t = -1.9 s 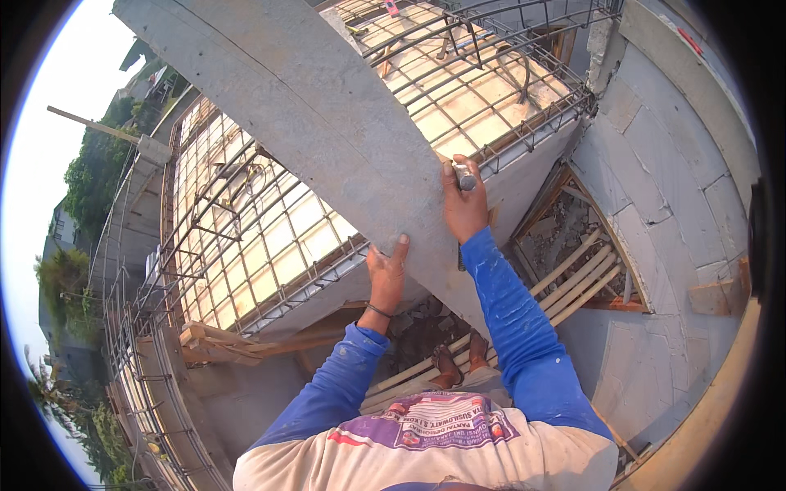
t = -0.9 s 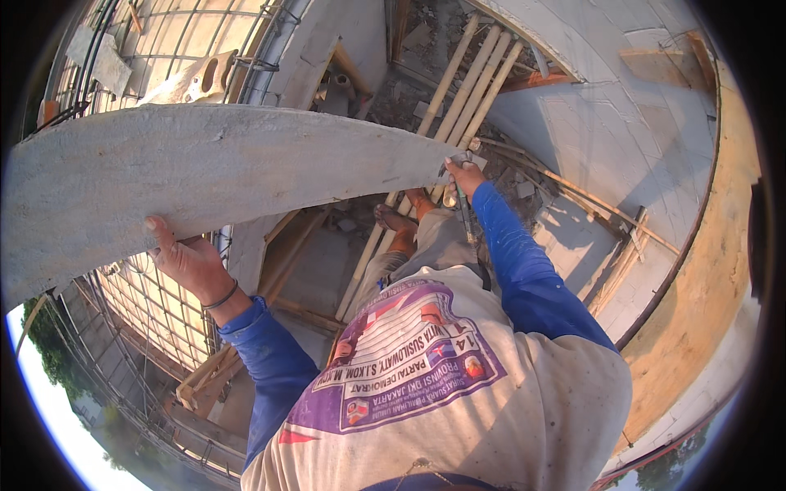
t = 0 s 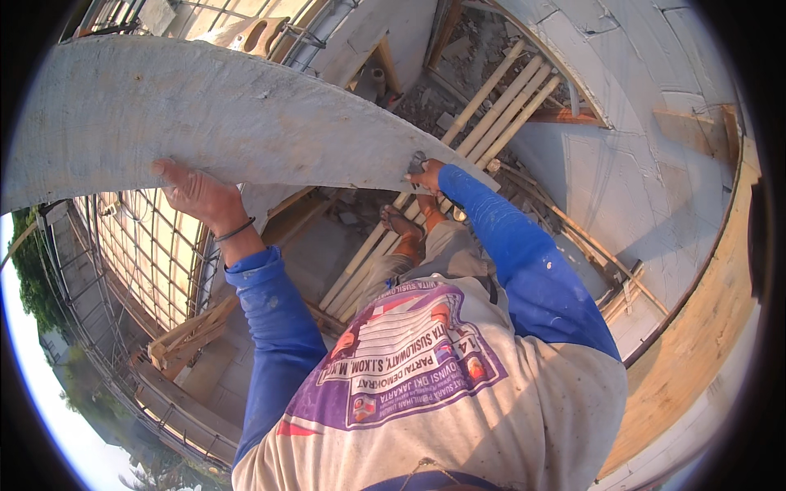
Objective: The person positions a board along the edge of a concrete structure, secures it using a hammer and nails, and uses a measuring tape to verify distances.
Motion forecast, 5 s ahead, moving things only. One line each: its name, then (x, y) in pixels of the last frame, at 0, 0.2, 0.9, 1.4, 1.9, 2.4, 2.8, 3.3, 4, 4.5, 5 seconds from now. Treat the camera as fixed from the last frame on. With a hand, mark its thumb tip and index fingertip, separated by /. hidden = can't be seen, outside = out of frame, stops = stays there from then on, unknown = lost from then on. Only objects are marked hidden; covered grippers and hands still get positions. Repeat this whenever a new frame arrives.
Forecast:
long grey wooden plank: (270, 125) (263, 121) (282, 129) (295, 126) (308, 123) (298, 127) (307, 129) (313, 125) (328, 84) (305, 72) (255, 38)
claw hammer: (421, 169) (426, 165) (415, 165) (422, 162) (438, 180) (425, 172) (446, 190) (452, 184) (440, 172) (455, 129) (456, 124)
left hand: (158, 165)/(176, 143) (156, 165)/(183, 149) (137, 162)/(131, 163) (392, 173)/(383, 165) (393, 174)/(385, 163) (392, 175)/(383, 165) (392, 175)/(384, 166) (393, 180)/(384, 166) (394, 176)/(383, 155) (398, 171)/(388, 151) (397, 172)/(387, 150)
right hand: (405, 179)/(424, 179) (410, 170)/(429, 172) (398, 166)/(415, 170) (403, 167)/(422, 173) (412, 169)/(418, 175) (405, 174)/(413, 178) (429, 168)/(428, 180) (426, 170)/(435, 179) (429, 177)/(438, 177) (439, 119)/(441, 113) (437, 120)/(440, 110)

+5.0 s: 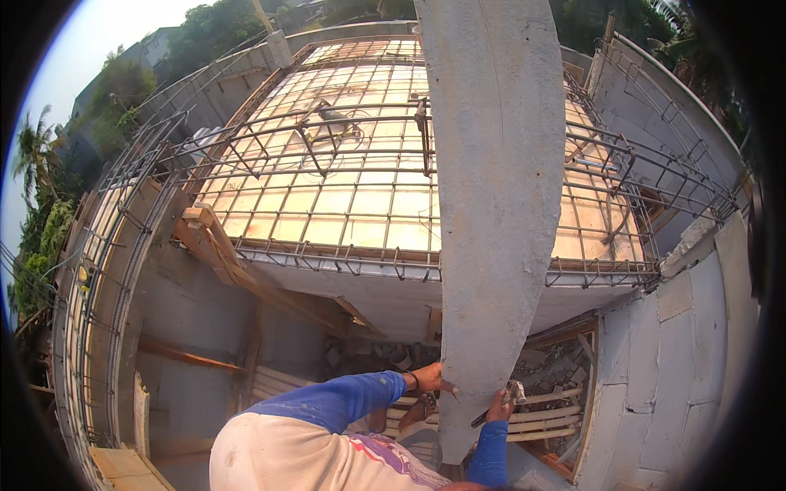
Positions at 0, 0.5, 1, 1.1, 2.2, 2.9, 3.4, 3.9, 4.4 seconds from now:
long grey wooden plank: (497, 233) (503, 260) (402, 296) (374, 285) (318, 281) (381, 350) (368, 318) (464, 235) (167, 148)
claw hammer: (504, 401) (526, 399) (512, 367) (514, 372) (510, 408) (457, 390) (406, 303) (310, 165) (274, 100)
left hand: (455, 390)/(464, 374) (456, 390)/(466, 372) (424, 374)/(427, 356) (410, 363)/(414, 345) (344, 343)/(358, 328) (218, 261)/(243, 243) (156, 178)/(185, 161) (149, 159)/(177, 139) (128, 176)/(151, 149)
right hand: (500, 389)/(505, 385) (523, 385)/(522, 383) (496, 360)/(505, 357) (496, 362)/(507, 358) (497, 401)/(505, 393) (449, 397)/(472, 379) (389, 328)/(424, 304) (318, 199)/(341, 182) (253, 140)/(288, 65)

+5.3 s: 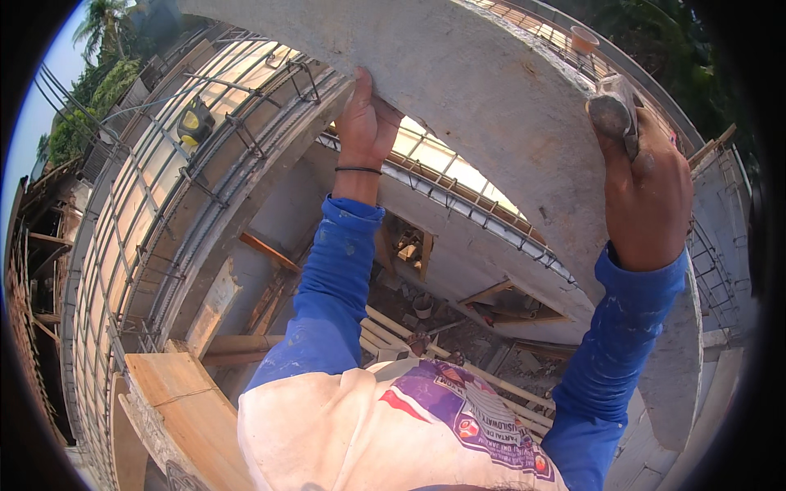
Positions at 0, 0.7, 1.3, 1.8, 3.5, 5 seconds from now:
long grey wooden plank: (516, 110) (640, 159) (673, 149) (542, 85) (611, 205) (747, 295)
claw hammer: (618, 119) (614, 36) (663, 67) (691, 90) hidden hidden
left hand: (359, 71)/(381, 53) (354, 63)/(375, 50) (391, 67)/(413, 53) (395, 84)/(431, 76) (427, 95)/(444, 76) unknown
right hand: (603, 119)/(622, 108) (600, 101)/(599, 64) (662, 99)/(657, 81) (681, 96)/(682, 80) (704, 184)/(703, 175) unknown

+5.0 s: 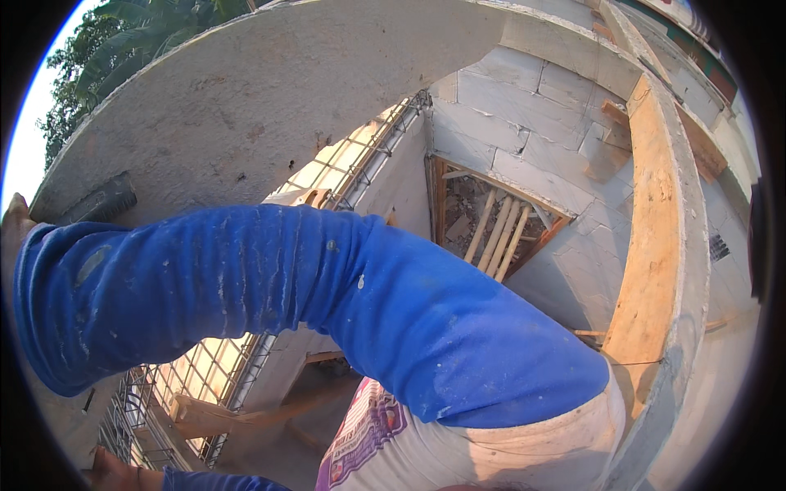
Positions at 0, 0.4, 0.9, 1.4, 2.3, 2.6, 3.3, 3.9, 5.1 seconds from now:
long grey wooden plank: (172, 153) (201, 326) (206, 370) (237, 372) (278, 321) (313, 327) (349, 320) (332, 326) (271, 337)
claw hammer: (86, 209) (161, 285) (307, 250) (344, 279) (453, 260) (463, 274) (436, 281) (419, 284) (433, 273)
right hand: (47, 326)/(38, 289) (165, 290)/(155, 268) (291, 258)/(292, 249) (332, 286)/(332, 279) (443, 263)/(445, 257) (457, 278)/(455, 268) (437, 287)/(427, 270) (424, 289)/(410, 276) (429, 287)/(427, 279)

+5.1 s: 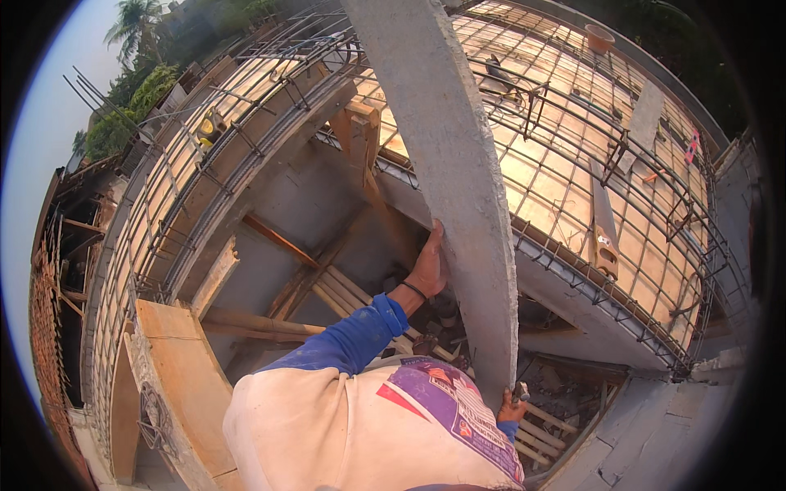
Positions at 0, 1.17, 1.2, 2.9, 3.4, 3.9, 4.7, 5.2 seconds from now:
long grey wooden plank: (473, 227) (473, 280) (462, 260) outside outside (206, 77) (223, 181) (225, 199)
claw hammer: (519, 394) (557, 364) (557, 360) hidden hidden hidden (308, 69) (171, 182)
left hand: (434, 220)/(457, 216) (289, 109)/(310, 96) (285, 105)/(304, 93) outside (83, 61)/(104, 17) (101, 187)/(105, 171) (150, 242)/(159, 234) (164, 248)/(178, 231)
right hand: (506, 390)/(514, 386) (532, 357)/(554, 359) (532, 354)/(556, 356) unknown

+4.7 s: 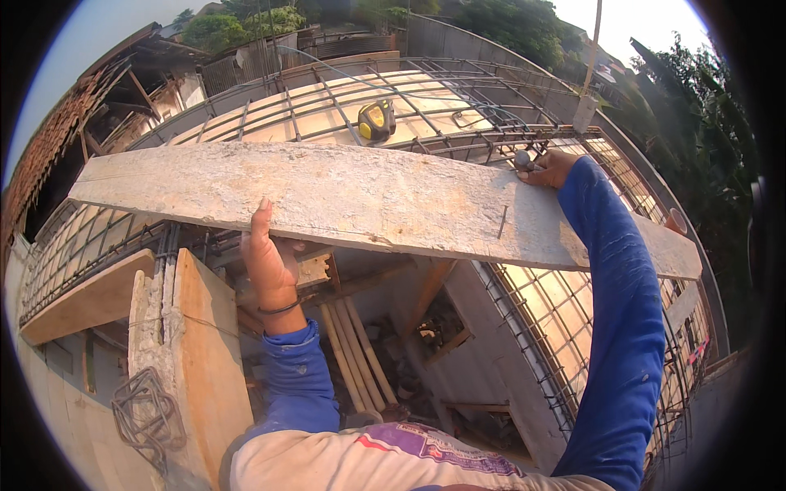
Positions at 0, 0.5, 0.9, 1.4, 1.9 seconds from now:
long grey wooden plank: (393, 200) (376, 216) (369, 210) (360, 212) (416, 203)
claw hammer: (531, 161) (336, 153) (348, 168) stops
yellow and black tape measure: (376, 120) (376, 120) (376, 122) (385, 103) hidden
left hand: (260, 199)/(271, 195) (263, 214)/(286, 203) (275, 218)/(288, 205) (276, 220)/(291, 214) (261, 206)/(265, 191)
right hand: (519, 176)/(535, 174) (335, 164)/(342, 154) (369, 113)/(379, 100) (372, 96)/(393, 80) (744, 237)/(701, 178)

